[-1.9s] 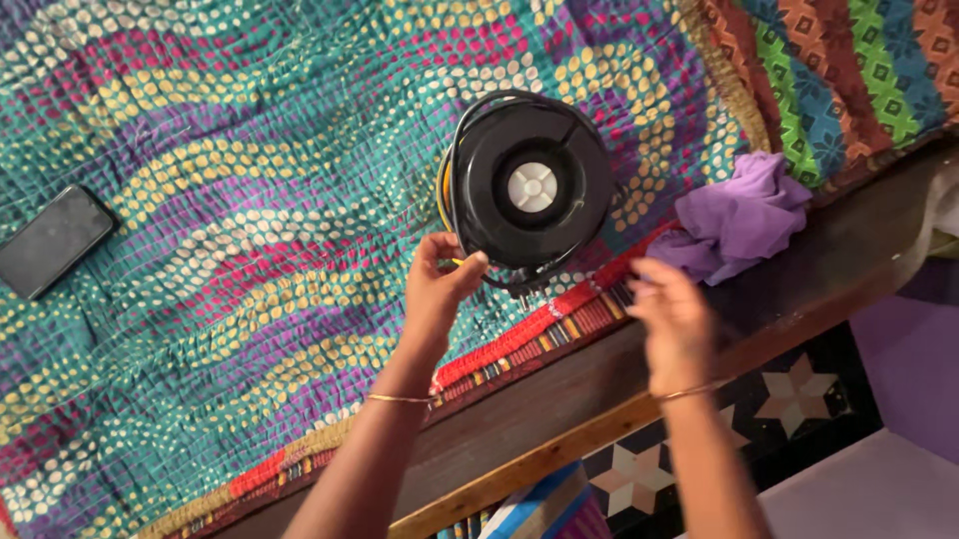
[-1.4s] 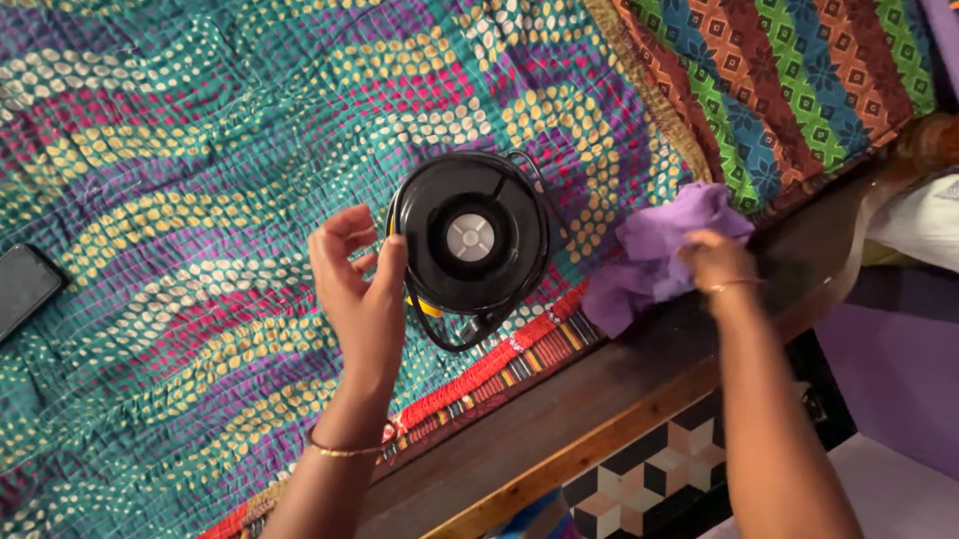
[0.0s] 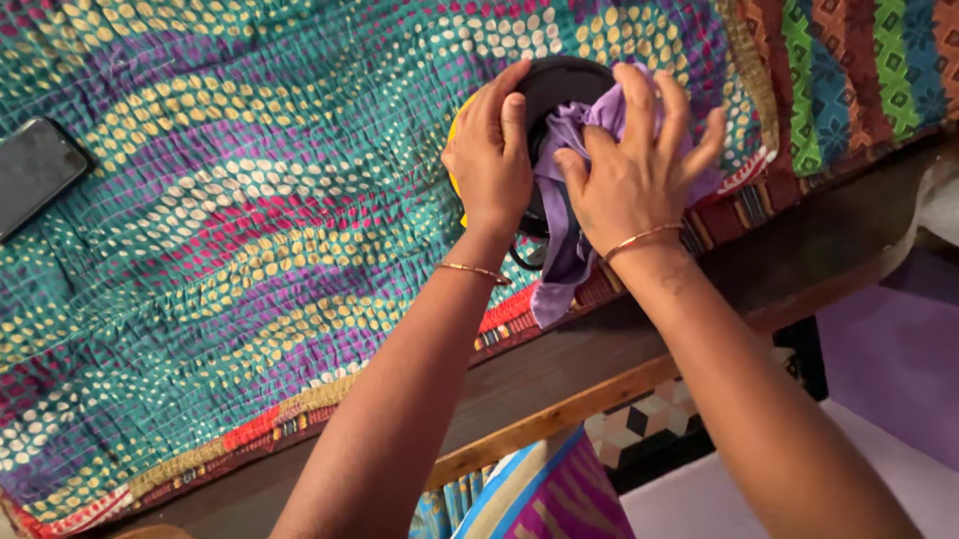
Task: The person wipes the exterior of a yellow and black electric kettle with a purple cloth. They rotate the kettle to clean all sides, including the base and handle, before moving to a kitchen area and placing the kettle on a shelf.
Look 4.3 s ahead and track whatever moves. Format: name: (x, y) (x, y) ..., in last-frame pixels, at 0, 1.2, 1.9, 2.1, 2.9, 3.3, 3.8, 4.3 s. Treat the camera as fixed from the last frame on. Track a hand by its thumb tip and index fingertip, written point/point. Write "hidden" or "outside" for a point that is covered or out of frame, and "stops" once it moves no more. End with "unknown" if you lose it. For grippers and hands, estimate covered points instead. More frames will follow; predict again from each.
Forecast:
yellow and black appliance (kettle / mixer base) with cord: (542, 150) (546, 156) (552, 147) (543, 139) (548, 152) (573, 176) (575, 178) (568, 181)
purple cloth: (592, 168) (604, 213) (648, 156) (574, 242) (664, 209) (665, 206) (672, 247) (644, 233)
left hand: (515, 96)/(520, 68) (517, 112)/(520, 82) (510, 95)/(516, 69) (509, 90)/(516, 64) (523, 114)/(538, 81) (605, 180)/(602, 134) (577, 169)/(592, 131) (569, 184)/(581, 145)
right hand: (562, 159)/(591, 149) (646, 175)/(640, 159) (597, 173)/(618, 146) (576, 230)/(582, 199) (697, 229)/(668, 191) (630, 239)/(635, 198) (602, 219)/(595, 190) (635, 257)/(631, 221)

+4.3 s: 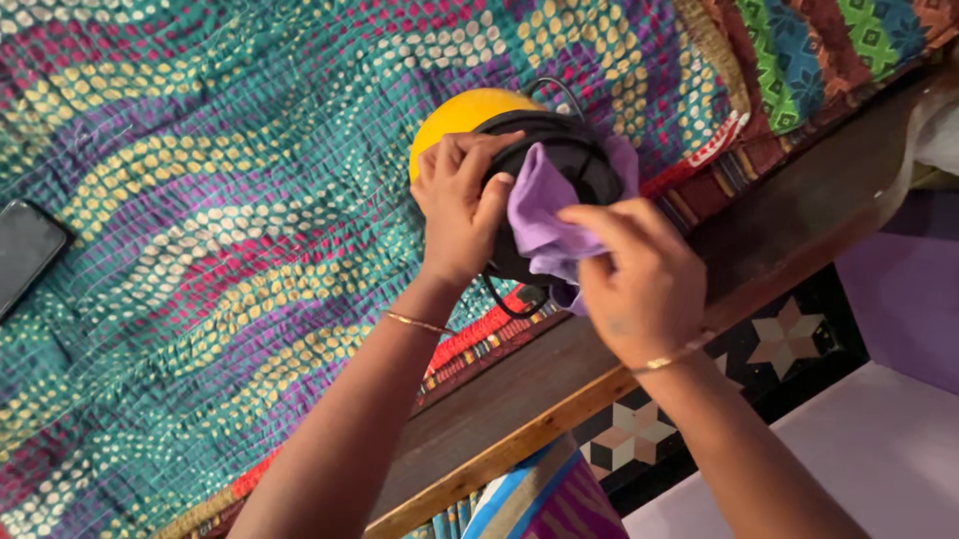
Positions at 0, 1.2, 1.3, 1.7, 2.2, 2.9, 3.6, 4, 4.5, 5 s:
yellow and black appliance (kettle / mixer base) with cord: (514, 180) (516, 191) (519, 193) (522, 202) (521, 196) (518, 186) (511, 184) (510, 169) (510, 183) (505, 179)
purple cloth: (554, 222) (558, 238) (565, 248) (560, 318) (537, 307) (646, 285) (530, 335) (528, 212) (656, 229) (602, 224)
left hand: (509, 182)/(515, 140) (515, 192)/(524, 149) (521, 196)/(531, 152) (537, 240)/(543, 195) (537, 221)/(546, 178) (513, 178)/(523, 139) (480, 159)/(494, 127) (493, 181)/(507, 149) (484, 180)/(496, 143) (481, 167)/(494, 131)
right hand: (587, 246)/(574, 210) (566, 251)/(560, 201) (565, 265)/(580, 226) (562, 328)/(598, 312) (542, 307)/(572, 302) (727, 238)/(724, 199) (581, 292)/(590, 245) (492, 269)/(513, 206) (649, 221)/(654, 185) (607, 203)/(621, 183)

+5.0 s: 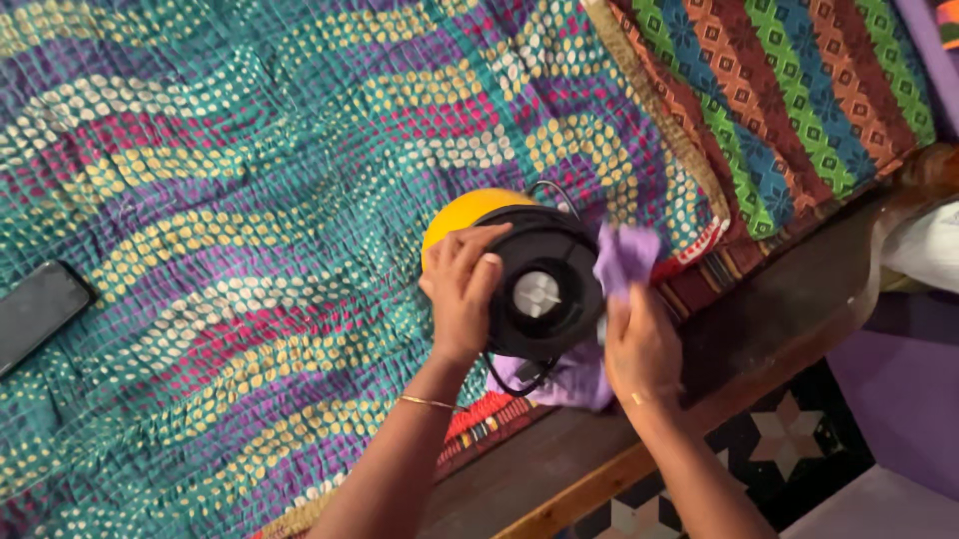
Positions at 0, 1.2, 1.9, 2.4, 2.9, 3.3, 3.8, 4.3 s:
yellow and black appliance (kettle / mixer base) with cord: (515, 273) (509, 276) (504, 275) (515, 281) (519, 290) (518, 279) (509, 275) (511, 313)
purple cloth: (602, 317) (563, 344) (548, 347) (551, 405) (566, 411) (681, 345) (572, 338) (579, 267)
left hand: (496, 261)/(508, 231) (496, 266)/(503, 237) (522, 283)/(526, 251) (519, 277)/(524, 247) (536, 318)/(540, 284) (522, 287)/(527, 256) (512, 304)/(506, 267) (547, 397)/(580, 351)
right hand: (606, 298)/(619, 281) (558, 342)/(575, 299) (604, 288)/(583, 288) (564, 391)/(586, 369) (555, 390)/(558, 385) (690, 333)/(661, 313) (636, 282)/(633, 289) (511, 295)/(501, 287)

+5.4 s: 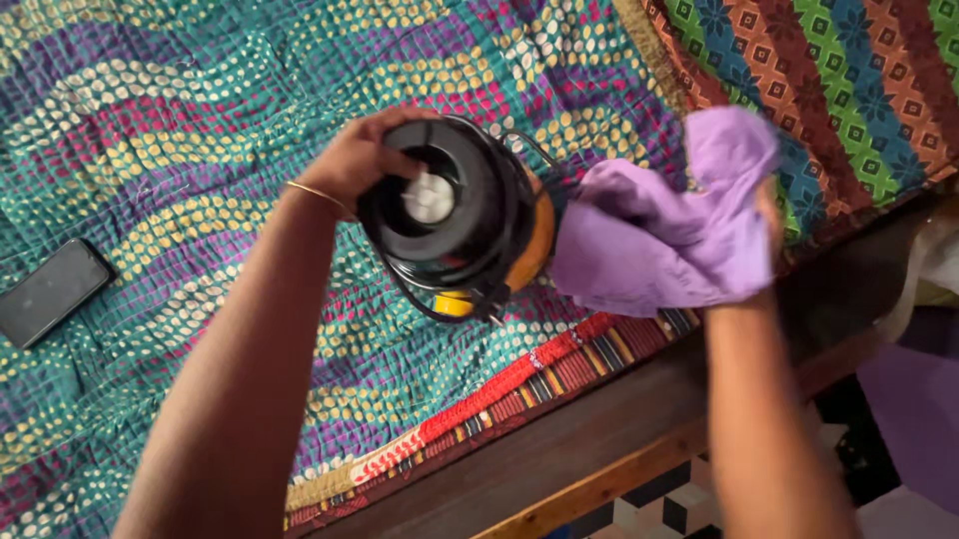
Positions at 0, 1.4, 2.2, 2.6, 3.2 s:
yellow and black appliance (kettle / mixer base) with cord: (457, 217) (485, 127) (491, 217) (503, 207) (491, 224)
purple cloth: (674, 228) (587, 239) (631, 286) (546, 248) (643, 280)
left hand: (419, 178)/(438, 126) (414, 62)/(406, 32) (376, 188)/(370, 172) (407, 199)/(380, 178) (396, 220)/(378, 182)
right hand: (765, 173)/(727, 164) (586, 176)/(553, 171) (687, 265)/(668, 263) (516, 276)/(546, 250) (686, 292)/(707, 287)

